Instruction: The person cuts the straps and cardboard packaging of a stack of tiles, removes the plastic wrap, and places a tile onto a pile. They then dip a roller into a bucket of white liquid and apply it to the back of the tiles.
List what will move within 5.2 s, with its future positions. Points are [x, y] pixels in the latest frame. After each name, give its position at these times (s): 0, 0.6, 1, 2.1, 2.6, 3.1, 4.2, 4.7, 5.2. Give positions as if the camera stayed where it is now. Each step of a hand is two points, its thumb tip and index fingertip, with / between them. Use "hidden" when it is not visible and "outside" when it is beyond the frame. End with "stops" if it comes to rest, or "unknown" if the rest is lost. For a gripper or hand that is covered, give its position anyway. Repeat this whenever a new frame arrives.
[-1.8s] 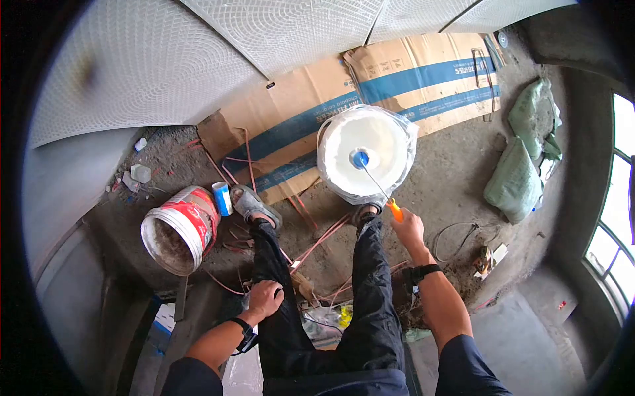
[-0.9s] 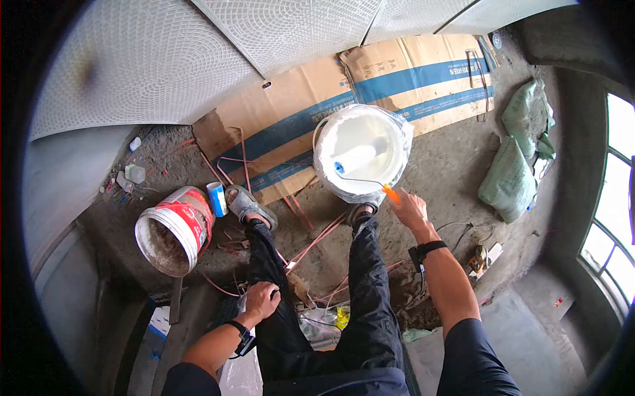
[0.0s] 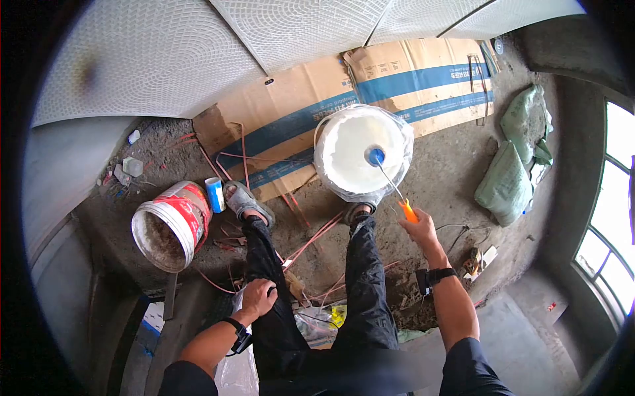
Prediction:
paint roller with orange handle: [378, 160] [378, 158] [377, 151] [378, 157] [376, 153] [375, 154] [356, 167] [367, 165] [380, 160]
left hand: [276, 291]/[273, 287] [276, 291]/[273, 287] [275, 291]/[272, 286] [276, 290]/[273, 286] [276, 290]/[273, 286] [275, 290]/[272, 285] [271, 289]/[269, 286] [264, 287]/[262, 283] [258, 285]/[256, 281]
right hand: [402, 221]/[407, 219] [387, 217]/[393, 219] [383, 209]/[387, 211] [382, 210]/[386, 213] [384, 209]/[389, 211] [385, 209]/[390, 209] [393, 219]/[396, 219] [390, 228]/[402, 220] [392, 216]/[401, 215]

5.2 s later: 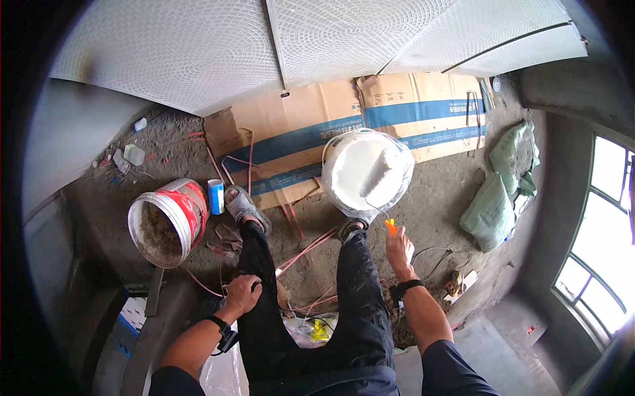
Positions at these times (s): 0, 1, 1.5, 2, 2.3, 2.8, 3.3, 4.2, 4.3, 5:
paint roller with orange handle: [383, 181] [217, 104] hidden [103, 59] [133, 69] [183, 90] [212, 106] [136, 74] [119, 68] hidden
left hand: [260, 286]/[258, 282] [217, 271]/[218, 264] [194, 290]/[195, 280] [197, 289]/[201, 279] [198, 286]/[202, 276] [202, 283]/[206, 271] [187, 258]/[191, 252] [206, 278]/[210, 271] [212, 282]/[215, 276] [216, 294]/[219, 284]
right hand: [390, 231]/[397, 231] [233, 240]/[249, 232] [68, 170]/[80, 170] [103, 155]/[110, 163] [132, 151]/[139, 159] [180, 147]/[187, 154] [208, 144]/[213, 151] [130, 155]/[138, 162] [112, 157]/[121, 164] [73, 158]/[84, 159]

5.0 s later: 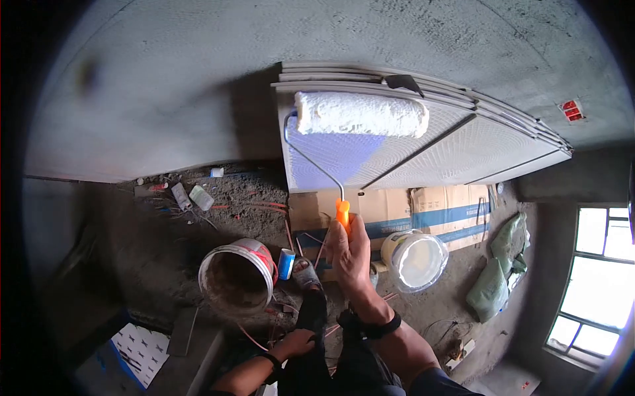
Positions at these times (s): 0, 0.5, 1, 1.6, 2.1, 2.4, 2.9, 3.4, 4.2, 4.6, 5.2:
paint roller with orange handle: [361, 116] [398, 126] [368, 170] [346, 190] [344, 193] [347, 192] [360, 184] [386, 164] [434, 120] [398, 152] [343, 199]
left hand: [314, 343]/[314, 336] [325, 341]/[322, 334] [335, 327]/[331, 323] [329, 318]/[326, 315] [327, 312]/[324, 309] [325, 310]/[323, 307] [327, 319]/[324, 316] [309, 333]/[305, 327] [299, 337]/[295, 331] [297, 341]/[295, 335] [302, 342]/[300, 334]
right hand: [337, 222]/[337, 226] [381, 213]/[380, 217] [361, 221]/[362, 227] [342, 221]/[343, 226] [340, 221]/[341, 227] [341, 221]/[344, 225] [355, 220]/[357, 224] [374, 220]/[377, 225] [413, 211]/[413, 210] [384, 219]/[386, 222] [337, 245]/[339, 249]

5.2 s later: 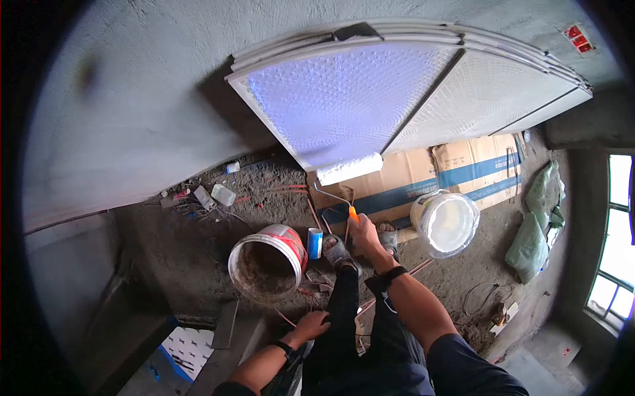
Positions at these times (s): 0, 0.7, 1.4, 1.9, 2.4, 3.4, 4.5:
paint roller with orange handle: [349, 169] [327, 170] [354, 159] [406, 172] [403, 157] [461, 110] [491, 89]
left hand: [329, 321]/[327, 314] [321, 292]/[322, 286] [337, 306]/[337, 302] [358, 305]/[358, 302] [376, 297]/[374, 294] [380, 313]/[376, 308] [371, 312]/[367, 306]
right hand: [350, 218]/[354, 222] [323, 197]/[328, 202] [356, 212]/[362, 214] [407, 208]/[411, 210] [403, 185]/[405, 189] [464, 167]/[463, 176] [498, 155]/[493, 163]

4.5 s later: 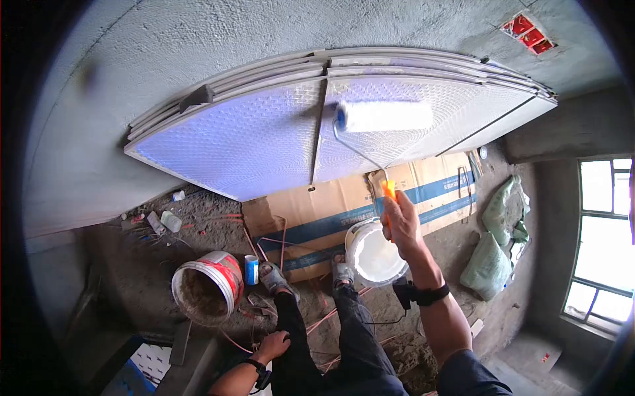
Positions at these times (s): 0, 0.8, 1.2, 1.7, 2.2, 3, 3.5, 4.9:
paint roller with orange handle: [384, 117] [342, 176] [345, 179] [376, 165] [423, 121] [436, 111] [400, 150] [388, 165]
left hand: [289, 341]/[287, 335] [324, 302]/[326, 296] [324, 290]/[325, 285] [360, 296]/[359, 293] [363, 303]/[360, 302] [362, 303]/[360, 302] [365, 302]/[363, 301] [366, 290]/[364, 289]
right hand: [388, 197]/[385, 205] [343, 203]/[342, 206] [347, 207]/[348, 210] [376, 198]/[379, 202] [425, 191]/[426, 191] [439, 184]/[438, 185] [404, 195]/[404, 199] [388, 193]/[389, 199]

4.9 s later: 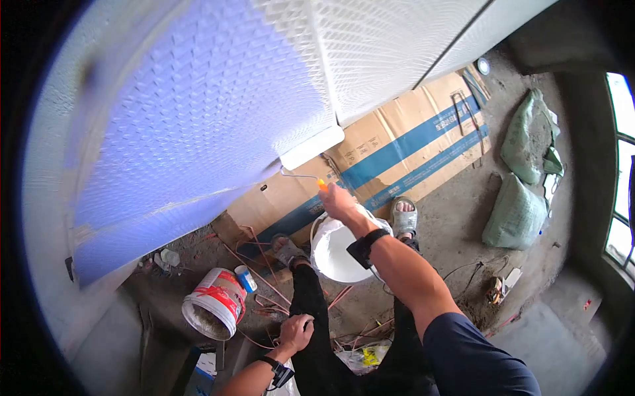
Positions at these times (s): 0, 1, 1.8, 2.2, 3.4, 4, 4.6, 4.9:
paint roller with orange handle: [312, 148] [498, 104] outside [401, 57] [373, 110] [413, 39] [389, 108] [374, 113]
left hand: [312, 322]/[312, 319] [336, 334]/[329, 326] [378, 343]/[374, 338] [389, 340]/[383, 335] [430, 313]/[424, 309] [421, 336]/[413, 331] [442, 322]/[431, 314] [450, 314]/[441, 310]
right hand: [321, 192]/[329, 194] [535, 216]/[524, 210] [534, 105]/[517, 116] [463, 124]/[459, 133] [407, 130]/[409, 138] [491, 113]/[480, 124] [427, 135]/[428, 143] [400, 131]/[401, 136]

